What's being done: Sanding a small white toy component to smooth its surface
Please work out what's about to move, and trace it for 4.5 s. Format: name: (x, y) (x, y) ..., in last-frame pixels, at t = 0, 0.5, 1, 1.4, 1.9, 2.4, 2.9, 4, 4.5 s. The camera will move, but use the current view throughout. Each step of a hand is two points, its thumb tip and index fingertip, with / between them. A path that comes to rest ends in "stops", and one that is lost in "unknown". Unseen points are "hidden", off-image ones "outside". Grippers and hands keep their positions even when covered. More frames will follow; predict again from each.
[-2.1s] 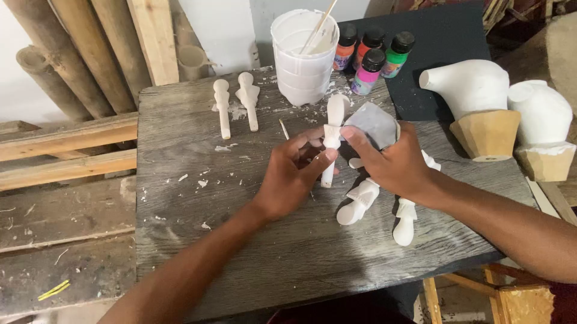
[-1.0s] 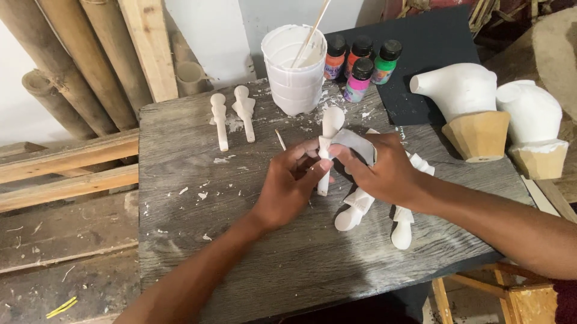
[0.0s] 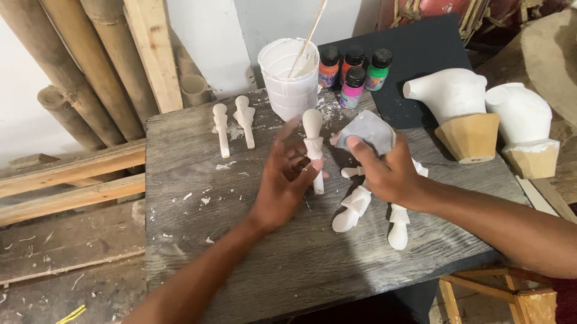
small white carved puppet arm piece: (314, 150) (313, 154) (312, 156) (321, 163) (312, 159) (314, 156) (312, 152) (312, 161) (310, 166)
gray piece of sandpaper: (368, 133) (370, 149) (371, 148) (358, 162) (339, 163) (341, 147) (331, 168) (342, 159) (339, 169)
left hand: (320, 161)/(302, 116) (317, 157)/(307, 138) (317, 159)/(315, 141) (316, 157)/(318, 145) (309, 158)/(311, 144) (314, 153)/(313, 134) (312, 157)/(311, 133) (304, 153)/(316, 141) (306, 153)/(319, 148)
right hand: (348, 130)/(353, 152) (339, 140)/(340, 136) (343, 137)/(346, 137) (339, 155)/(342, 153) (330, 160)/(327, 158) (341, 141)/(326, 139) (332, 161)/(317, 156) (335, 151)/(324, 154) (327, 166)/(322, 170)

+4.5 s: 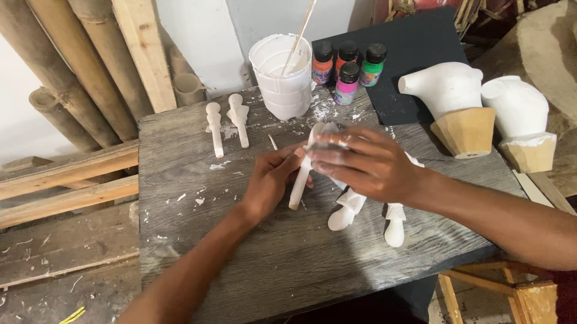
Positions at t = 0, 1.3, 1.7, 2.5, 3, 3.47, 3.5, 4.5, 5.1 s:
left hand: (302, 152)/(314, 146) (299, 149)/(312, 145) (295, 147)/(309, 141) (300, 149)/(316, 148) (297, 147)/(313, 146) (300, 151)/(315, 153) (301, 151)/(317, 152) (300, 146)/(316, 166) (302, 146)/(314, 165)
right hand: (322, 165)/(317, 169) (325, 157)/(321, 161) (326, 160)/(323, 167) (330, 160)/(323, 167) (328, 163)/(317, 171) (332, 156)/(324, 163) (330, 159)/(323, 167) (319, 169)/(315, 170) (322, 168)/(315, 170)

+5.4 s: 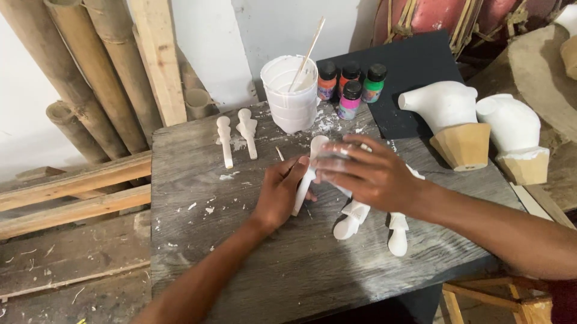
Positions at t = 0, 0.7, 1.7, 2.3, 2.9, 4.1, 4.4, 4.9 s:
small white carved puppet arm piece: (309, 175) (311, 174) (308, 171) (308, 171) (309, 171) (308, 167) (305, 161) (302, 161)
gray piece of sandpaper: (338, 179) (339, 178) (337, 165) (336, 162) (334, 169) (332, 158) (343, 169) (344, 165)
left hand: (306, 158)/(321, 170) (309, 157)/(319, 155) (302, 157)/(310, 152) (305, 158)/(313, 152) (305, 160)/(315, 152) (301, 159)/(314, 152) (305, 162)/(315, 161) (301, 164)/(309, 143)
right hand: (327, 180)/(322, 182) (332, 172)/(323, 175) (330, 178)/(325, 180) (327, 179)/(322, 182) (324, 185)/(323, 187) (327, 178)/(322, 179) (338, 163)/(331, 162) (339, 162)/(332, 159)

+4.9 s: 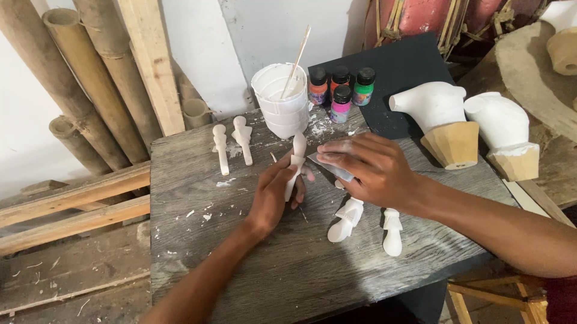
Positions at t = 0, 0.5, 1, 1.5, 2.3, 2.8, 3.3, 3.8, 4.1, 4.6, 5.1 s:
small white carved puppet arm piece: (296, 165) (298, 167) (300, 171) (298, 170) (300, 168) (300, 168) (298, 164) (306, 160) (305, 162) (319, 163) (315, 162)
gray piece of sandpaper: (333, 167) (323, 185) (321, 179) (320, 181) (319, 179) (318, 177) (335, 176) (334, 165) (327, 168) (326, 172) (322, 175)
left hand: (294, 167)/(302, 147) (289, 170)/(307, 159) (292, 160)/(309, 189) (291, 160)/(304, 187) (298, 159)/(313, 180) (294, 159)/(316, 172) (295, 164)/(306, 153) (300, 170)/(312, 161) (301, 168)/(310, 159) (307, 185)/(323, 166) (310, 177)/(320, 150)
right hand: (328, 164)/(322, 162) (309, 186)/(305, 186) (313, 184)/(307, 182) (312, 181)/(306, 182) (314, 195)/(309, 194) (312, 195)/(310, 194) (326, 175)/(326, 170) (323, 162)/(326, 159) (326, 167)/(332, 161) (310, 177)/(322, 170) (314, 170)/(333, 172)

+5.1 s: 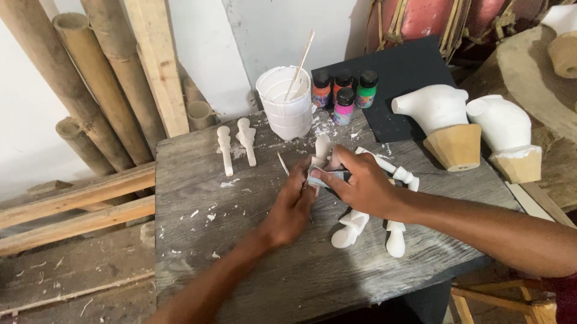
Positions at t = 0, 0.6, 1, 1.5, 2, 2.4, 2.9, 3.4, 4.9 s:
left hand: (313, 178)/(323, 152) (313, 186)/(318, 155) (318, 181)/(325, 152) (315, 186)/(322, 157) (314, 186)/(320, 160) (312, 187)/(320, 162) stops

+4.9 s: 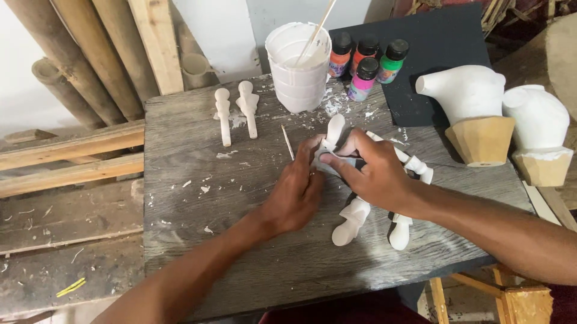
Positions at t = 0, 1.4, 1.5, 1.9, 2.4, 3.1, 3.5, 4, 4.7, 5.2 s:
gray piece of sandpaper: (334, 161) (337, 152) (337, 151) (339, 151) (339, 150) (341, 151) (343, 150) (340, 156) (338, 154) (335, 157)
left hand: (315, 173)/(326, 138) (312, 165)/(324, 135) (310, 164)/(322, 135) (310, 163)/(324, 139) (315, 164)/(326, 139) (321, 164)/(329, 135) (323, 161)/(331, 138) (320, 164)/(331, 138) (313, 171)/(327, 136) (313, 167)/(326, 135)
right hand: (325, 158)/(345, 158) (328, 151)/(345, 152) (327, 151)/(344, 151) (331, 152)/(354, 155) (334, 150)/(357, 157) (332, 153)/(357, 156) (334, 151)/(360, 156) (332, 158)/(354, 162) stops

